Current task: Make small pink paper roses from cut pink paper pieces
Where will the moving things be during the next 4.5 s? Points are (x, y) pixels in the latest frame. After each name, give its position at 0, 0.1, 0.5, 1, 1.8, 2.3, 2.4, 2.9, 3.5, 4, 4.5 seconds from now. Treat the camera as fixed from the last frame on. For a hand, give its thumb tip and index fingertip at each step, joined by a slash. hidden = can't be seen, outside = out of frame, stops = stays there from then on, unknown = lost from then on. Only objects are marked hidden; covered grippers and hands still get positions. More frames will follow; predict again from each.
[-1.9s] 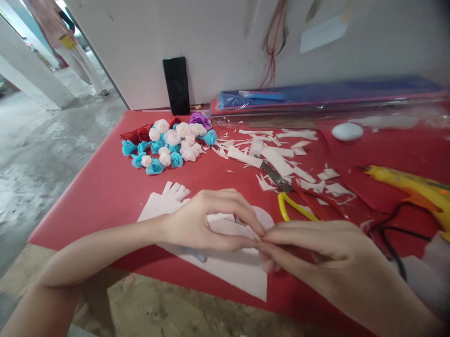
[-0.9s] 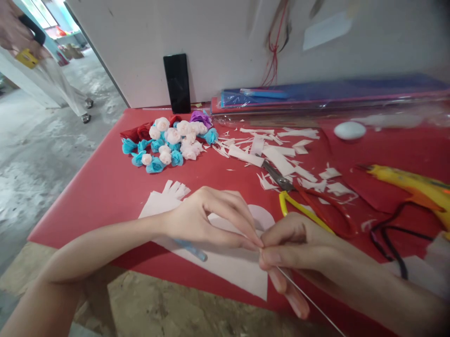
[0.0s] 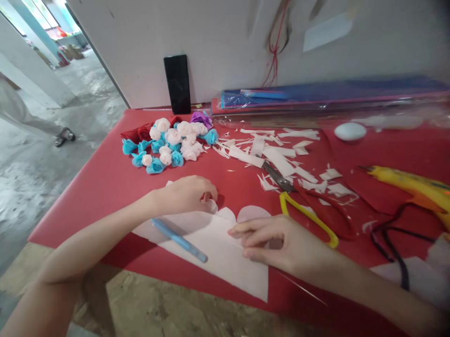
thin wire stem with pink paper bud: (285, 276) (287, 278) (289, 282) (289, 282) (256, 213) (258, 207) (255, 214) (266, 198) (265, 198) (266, 198) (270, 195)
small pink paper petal: hidden hidden hidden (208, 206) (237, 199) (240, 211) (243, 217) hidden hidden hidden (255, 204)
small pink paper petal: hidden hidden hidden hidden (209, 207) (209, 207) (209, 207) (209, 207) (212, 205) (217, 198) (227, 198)
left hand: (213, 206)/(215, 205) (214, 208)/(212, 207) (209, 204)/(209, 207) (208, 199)/(211, 204) (239, 197)/(235, 197) (242, 217)/(246, 210) (244, 221)/(252, 207) (223, 201)/(226, 202) (214, 201)/(216, 195) (220, 204)/(219, 193) (228, 204)/(232, 191)
right hand: (241, 250)/(242, 259) (240, 253)/(242, 264) (242, 254)/(245, 266) (241, 255)/(245, 267) (253, 220)/(253, 229) (254, 217)/(252, 224) (251, 220)/(249, 226) (263, 206)/(261, 217) (262, 206)/(261, 217) (264, 208)/(262, 211) (267, 205)/(267, 201)

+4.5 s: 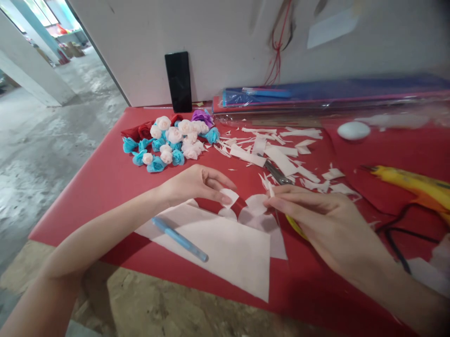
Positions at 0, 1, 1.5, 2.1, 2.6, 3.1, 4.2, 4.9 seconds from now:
thin wire stem with pink paper bud: (272, 195) (265, 203) (270, 235) (310, 240) (302, 259) (384, 207) (393, 222) (314, 298)
red and yellow handled scissors: (285, 181) (285, 181) (285, 181) (285, 181) (285, 181) (301, 190) (348, 193) (307, 165)
light blue pen: (181, 240) (181, 240) (181, 240) (192, 242) (217, 237) (184, 223) stops
small pink paper petal: (257, 203) (254, 214) (257, 239) (299, 244) (292, 262) (366, 199) (380, 224) (310, 311)
small pink paper petal: (229, 198) (249, 215) hidden hidden hidden hidden hidden hidden
left hand: (229, 203)/(233, 190) (247, 215)/(239, 223) (243, 248)/(228, 241) (194, 241)/(197, 243) (220, 241)/(219, 244) (287, 248)/(298, 248) (319, 246)/(356, 254) (323, 222)/(318, 194)
right hand: (269, 204)/(269, 200) (263, 210)/(261, 220) (266, 237)/(269, 254) (303, 246)/(301, 256) (296, 261)/(297, 273) (381, 199)/(375, 206) (406, 226)/(394, 233) (319, 298)/outside

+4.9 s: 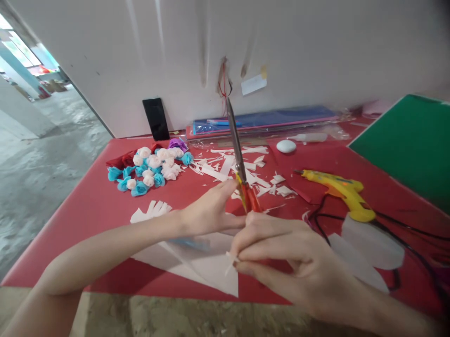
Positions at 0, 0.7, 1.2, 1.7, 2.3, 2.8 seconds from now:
thin wire stem with pink paper bud: (231, 258) (273, 240) (305, 171) (295, 168) (301, 168) (300, 168)
red and yellow handled scissors: (243, 178) (237, 178) (225, 213) (226, 223) (229, 234) (227, 234)
small pink paper petal: (230, 267) (261, 250) (293, 167) (281, 161) (286, 160) (285, 165)
left hand: (254, 216)/(251, 197) (247, 192)/(241, 202) (226, 230)/(230, 235) (228, 259)/(248, 254) (220, 265)/(244, 264) (221, 266)/(244, 263)
right hand: (234, 258)/(242, 281) (266, 257)/(267, 257) (291, 168)/(287, 178) (291, 160)/(279, 171) (290, 161)/(279, 174) (291, 158)/(281, 174)

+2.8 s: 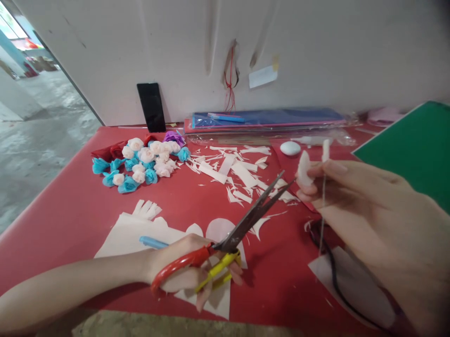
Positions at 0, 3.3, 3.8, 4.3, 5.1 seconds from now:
thin wire stem with pink paper bud: (325, 176) (307, 191) (302, 191) (292, 194) (278, 193)
red and yellow handled scissors: (225, 246) hidden (221, 250) (219, 248) (210, 190)
small pink paper petal: (304, 171) (282, 195) (278, 195) (271, 200) (258, 197)
right hand: (310, 162)/(301, 183) (292, 192)/(299, 193) (287, 194)/(291, 196) (279, 197)/(281, 204) (267, 197)/(272, 195)

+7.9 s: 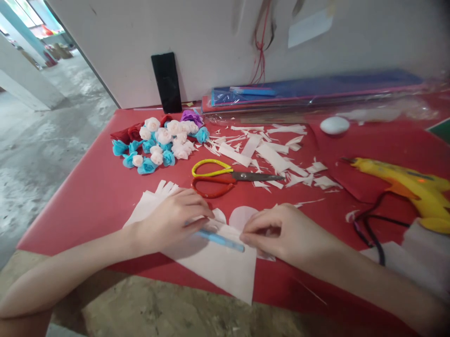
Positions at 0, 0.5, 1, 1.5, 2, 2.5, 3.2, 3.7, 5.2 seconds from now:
thin wire stem with pink paper bud: (264, 253) (232, 246) (232, 245) (231, 245) (272, 229) (272, 207) (259, 215) (254, 213) (286, 178)
small pink paper petal: (229, 234) (225, 232) (228, 234) (228, 235) (243, 223) (244, 205) (244, 210) (240, 208) (268, 178)
left hand: (211, 219)/(214, 222) (210, 228)/(209, 227) (213, 232)/(215, 232) (211, 216)/(215, 219) (236, 213)/(240, 203) (241, 207)/(241, 201) (242, 208)/(240, 202) (241, 203)/(237, 207) (210, 182)/(223, 173)
right hand: (242, 236)/(247, 252) (237, 250)/(243, 263) (238, 250)/(245, 262) (239, 249)/(243, 265) (261, 234)/(260, 245) (263, 212)/(260, 219) (250, 222)/(249, 237) (252, 218)/(247, 230) (280, 182)/(277, 182)

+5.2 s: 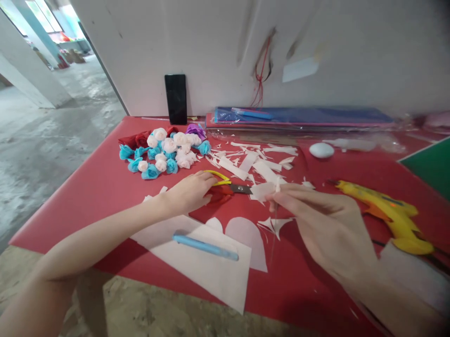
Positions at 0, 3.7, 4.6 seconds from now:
thin wire stem with pink paper bud: (278, 192) (374, 183) (362, 194)
red and yellow handled scissors: (231, 187) (244, 247) hidden
small pink paper petal: (263, 191) (342, 185) (325, 195)
left hand: (210, 191)/(222, 184) (225, 283)/(257, 306) unknown
right hand: (273, 196)/(271, 195) (352, 186)/(354, 192) (332, 198)/(341, 209)

